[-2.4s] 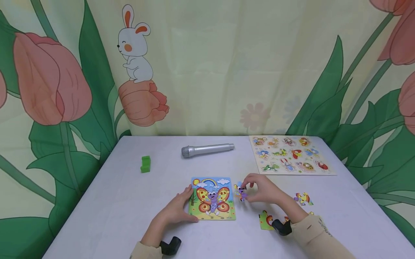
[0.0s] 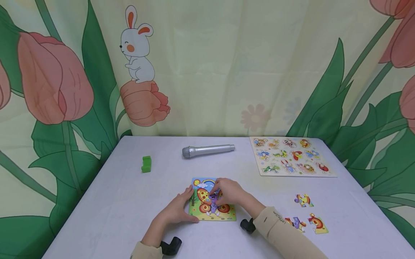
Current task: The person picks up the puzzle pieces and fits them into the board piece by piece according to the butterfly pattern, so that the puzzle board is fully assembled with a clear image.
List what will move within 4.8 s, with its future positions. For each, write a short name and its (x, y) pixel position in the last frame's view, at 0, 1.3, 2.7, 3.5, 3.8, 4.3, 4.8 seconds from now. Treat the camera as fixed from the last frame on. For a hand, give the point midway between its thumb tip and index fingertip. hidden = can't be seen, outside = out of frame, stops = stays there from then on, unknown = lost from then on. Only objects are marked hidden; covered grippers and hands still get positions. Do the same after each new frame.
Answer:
yellow upper wing puzzle piece: (303, 200) (303, 200) (303, 200) (303, 200) (300, 198) (283, 193) (252, 191)
right hand: (214, 202) (261, 190) (308, 202) (309, 203) (307, 203) (289, 199) (260, 196)

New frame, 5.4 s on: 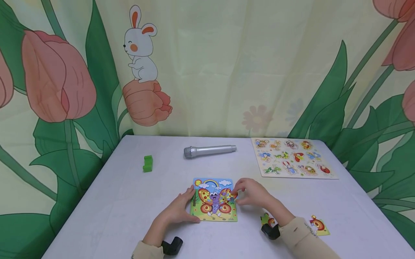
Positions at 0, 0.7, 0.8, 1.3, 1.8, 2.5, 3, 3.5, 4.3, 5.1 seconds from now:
green corner puzzle piece: (267, 220) (267, 220) (267, 220) (267, 220) (267, 220) (267, 220) (267, 220) (269, 223) (256, 217) (220, 211)
right hand: (236, 201) (229, 203) (229, 203) (228, 204) (229, 201) (254, 205) (271, 222) (272, 228) (261, 222) (223, 215)

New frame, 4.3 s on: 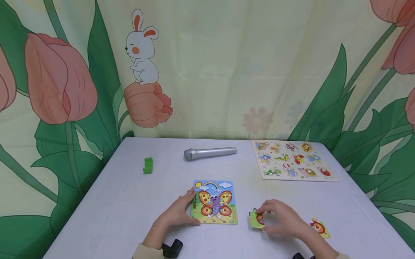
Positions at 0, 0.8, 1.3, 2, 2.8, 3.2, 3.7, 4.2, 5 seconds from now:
green corner puzzle piece: (257, 219) (220, 213) (204, 210) stops
right hand: (261, 224) (223, 217) (209, 214) (204, 215) (216, 212) (244, 209) (274, 211) (296, 223) (300, 230)

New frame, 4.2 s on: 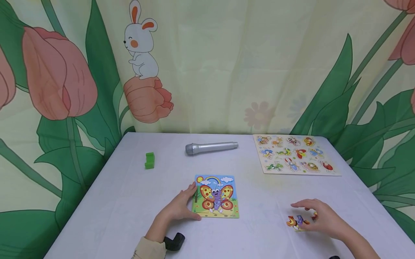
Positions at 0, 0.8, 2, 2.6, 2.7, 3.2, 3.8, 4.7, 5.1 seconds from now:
purple butterfly body puzzle piece: (298, 222) (299, 223) (235, 207) (215, 206) stops
right hand: (297, 218) (301, 225) (241, 210) (220, 210) (219, 210) (217, 211) (220, 210) (280, 204) (306, 209)

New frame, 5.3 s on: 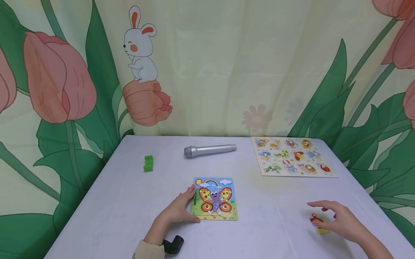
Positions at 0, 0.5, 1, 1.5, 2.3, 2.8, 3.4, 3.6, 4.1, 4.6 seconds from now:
red and yellow corner puzzle piece: (320, 224) (319, 224) (320, 225) (320, 225) (293, 213) (262, 208) (237, 208) (230, 207) (226, 208) hidden
right hand: (313, 215) (321, 226) (323, 227) (323, 228) (295, 217) (264, 210) (240, 210) (235, 210) (229, 211) unknown

